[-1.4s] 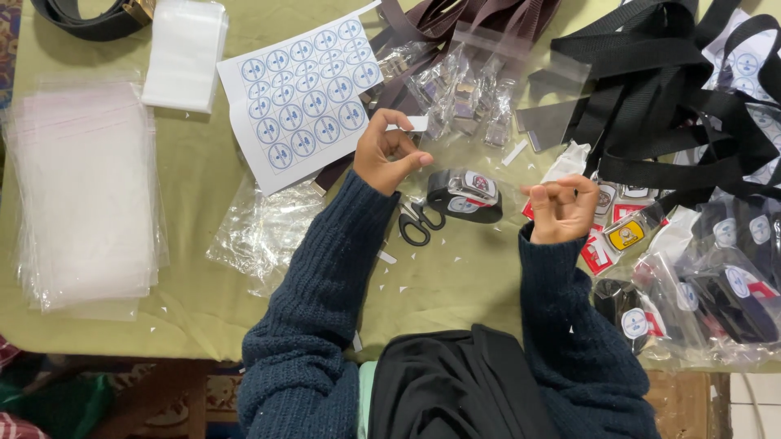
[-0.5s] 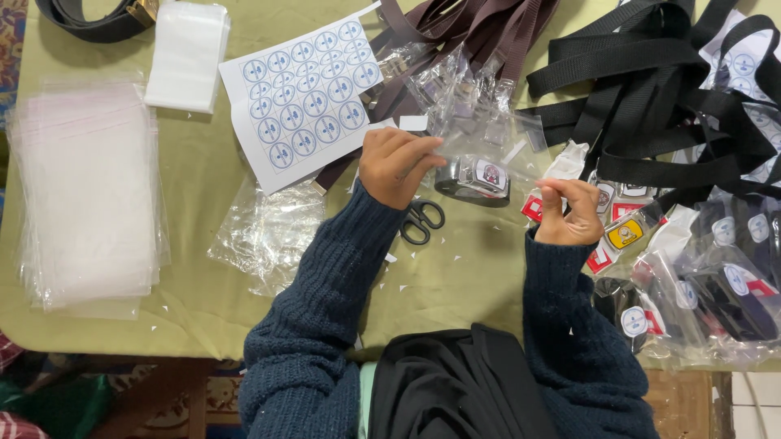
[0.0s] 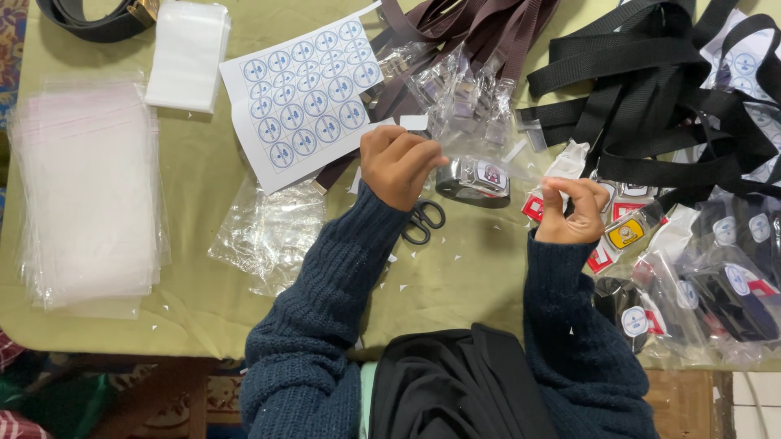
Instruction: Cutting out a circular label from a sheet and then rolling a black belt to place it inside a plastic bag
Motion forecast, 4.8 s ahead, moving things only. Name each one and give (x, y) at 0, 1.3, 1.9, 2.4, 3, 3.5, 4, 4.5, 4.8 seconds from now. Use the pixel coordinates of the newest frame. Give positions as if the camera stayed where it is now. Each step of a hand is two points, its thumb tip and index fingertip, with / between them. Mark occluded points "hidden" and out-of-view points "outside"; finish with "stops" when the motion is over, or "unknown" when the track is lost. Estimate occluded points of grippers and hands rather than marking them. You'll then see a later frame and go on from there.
rolled black belt in clear plastic bag: (473, 179) (494, 200) (482, 185) (482, 186) (477, 183) (480, 192) stops
left hand: (449, 157)/(439, 155) (470, 198)/(469, 176) (454, 196)/(451, 151) (455, 197)/(454, 151) (451, 190)/(448, 151) (455, 198)/(455, 157) (458, 198)/(458, 156) (455, 189)/(455, 151) (457, 191)/(457, 153)
right hand: (545, 180)/(550, 185) (592, 197)/(566, 166) (514, 202)/(530, 161) (507, 201)/(519, 173) (539, 186)/(571, 167) (532, 186)/(532, 182) (530, 189)/(531, 190) (559, 187)/(565, 172) (555, 184)/(567, 184)

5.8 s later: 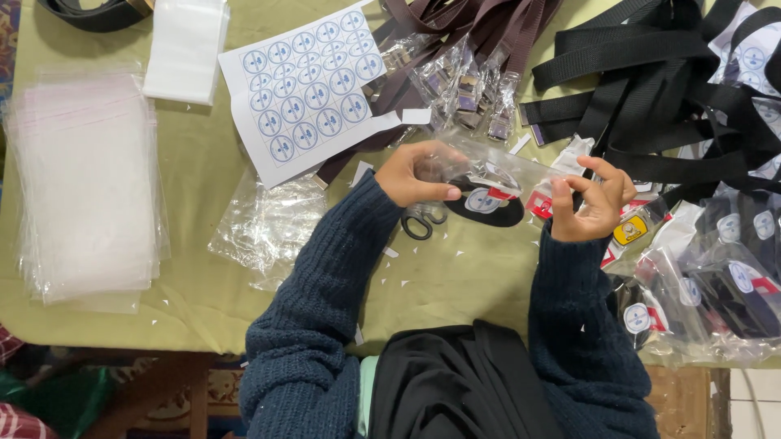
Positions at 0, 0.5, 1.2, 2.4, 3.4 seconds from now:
rolled black belt in clear plastic bag: (487, 195) (510, 211) (697, 332) (683, 307) (683, 307)
black belt with red and white tag: (581, 146) (581, 146) (581, 146) (581, 146) (551, 228)
left hand: (462, 195)/(463, 156) (479, 208)/(485, 170) (503, 206)/(507, 198) (486, 201)/(494, 196) (483, 322)/(513, 286)
right hand: (556, 180)/(558, 185) (585, 228)/(616, 180) (718, 344)/(760, 320) (580, 282)/(606, 260) (520, 290)/(510, 266)

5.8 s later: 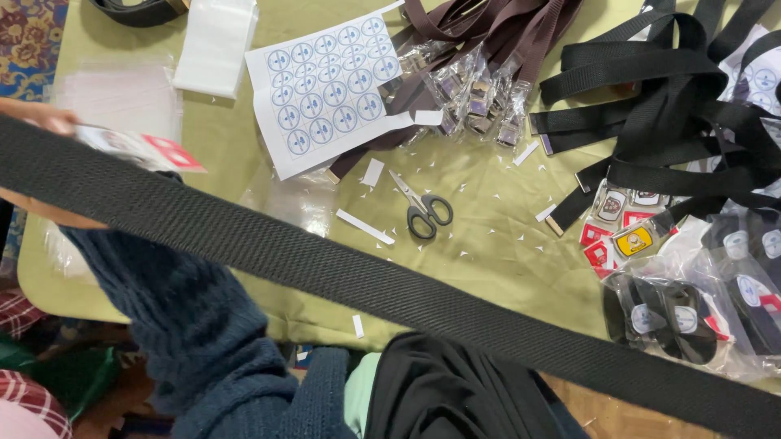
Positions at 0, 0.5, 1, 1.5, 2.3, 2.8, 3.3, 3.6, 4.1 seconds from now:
black belt with red and white tag: (366, 283) (426, 250) (449, 271) (379, 257) (366, 191) (368, 155) (375, 169) stops
left hand: (43, 155)/(40, 135) (97, 166)/(91, 166) (251, 244)/(237, 187) (517, 357)/(533, 343) (346, 201)/(315, 175) (440, 204)/(437, 153) (467, 190)/(453, 186) stops

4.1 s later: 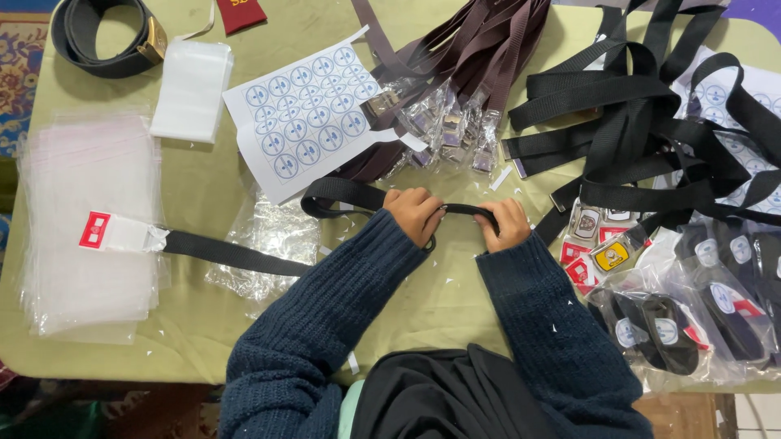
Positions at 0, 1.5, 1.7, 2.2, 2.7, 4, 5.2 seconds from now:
black belt with red and white tag: (359, 195) (370, 191) (376, 182) (373, 199) (374, 196) (379, 195) (449, 217)
left hand: (445, 212)/(438, 208) (457, 221)/(443, 223) (454, 223)/(441, 213) (442, 209)/(440, 208) (452, 217)/(439, 216) (453, 209)/(451, 209) (446, 214)/(438, 193)
right hand: (473, 214)/(479, 208) (458, 247)/(444, 231) (448, 253)/(449, 240) (476, 222)/(485, 216) (468, 222)/(485, 195) (480, 230)/(472, 223) (449, 256)/(454, 244)

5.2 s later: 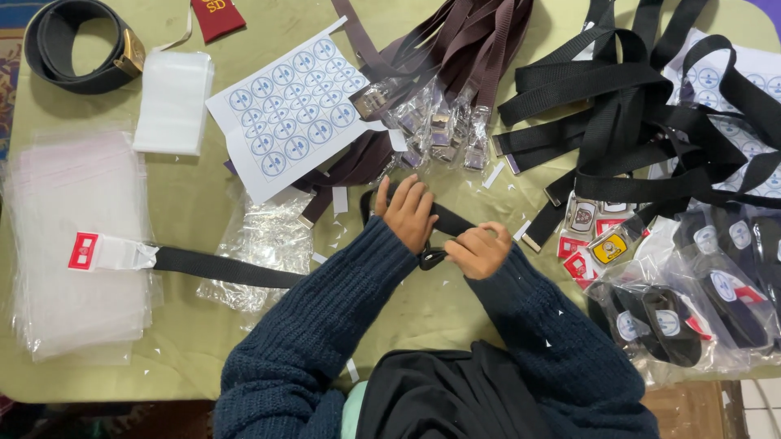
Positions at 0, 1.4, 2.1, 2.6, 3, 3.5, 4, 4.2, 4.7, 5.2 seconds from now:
black belt with red and white tag: (442, 219) (447, 219) (443, 253) (430, 262) (426, 251) (441, 226) (451, 223) (449, 219) (439, 226) (441, 244)
left hand: (439, 216)/(430, 195) (446, 225)/(430, 214) (452, 246)/(440, 231) (419, 268)/(417, 244) (409, 253)/(408, 236) (430, 228)/(428, 220) (440, 217)/(434, 211) (442, 214)/(432, 209) (437, 220)/(430, 203) (446, 229)/(448, 211)
right hand: (443, 260)/(449, 247) (472, 224)/(475, 214) (452, 257)/(445, 249) (442, 306)/(442, 291) (448, 276)/(454, 263) (459, 236)/(462, 223) (456, 237)/(482, 202) (468, 230)/(475, 203) (454, 262)/(444, 247) (441, 249)/(430, 249)

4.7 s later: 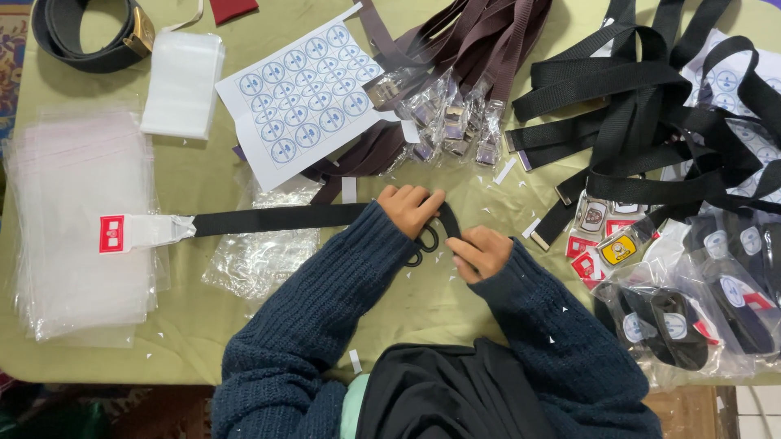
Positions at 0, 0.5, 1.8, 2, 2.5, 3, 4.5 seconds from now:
black belt with red and white tag: (447, 219) (449, 237) (456, 217) (456, 218) (448, 239) (439, 243) (451, 237)
left hand: (445, 213)/(439, 196) (455, 222)/(458, 204) (453, 223)/(437, 206) (454, 221)/(437, 207) (451, 210)/(450, 201) (452, 226)/(430, 208) (451, 221)/(437, 204)
right hand: (460, 256)/(451, 241) (449, 242)/(437, 242) (467, 230)/(475, 208) (464, 232)/(472, 208) (458, 245)/(439, 235) (446, 256)/(451, 239) (465, 264)/(446, 239)

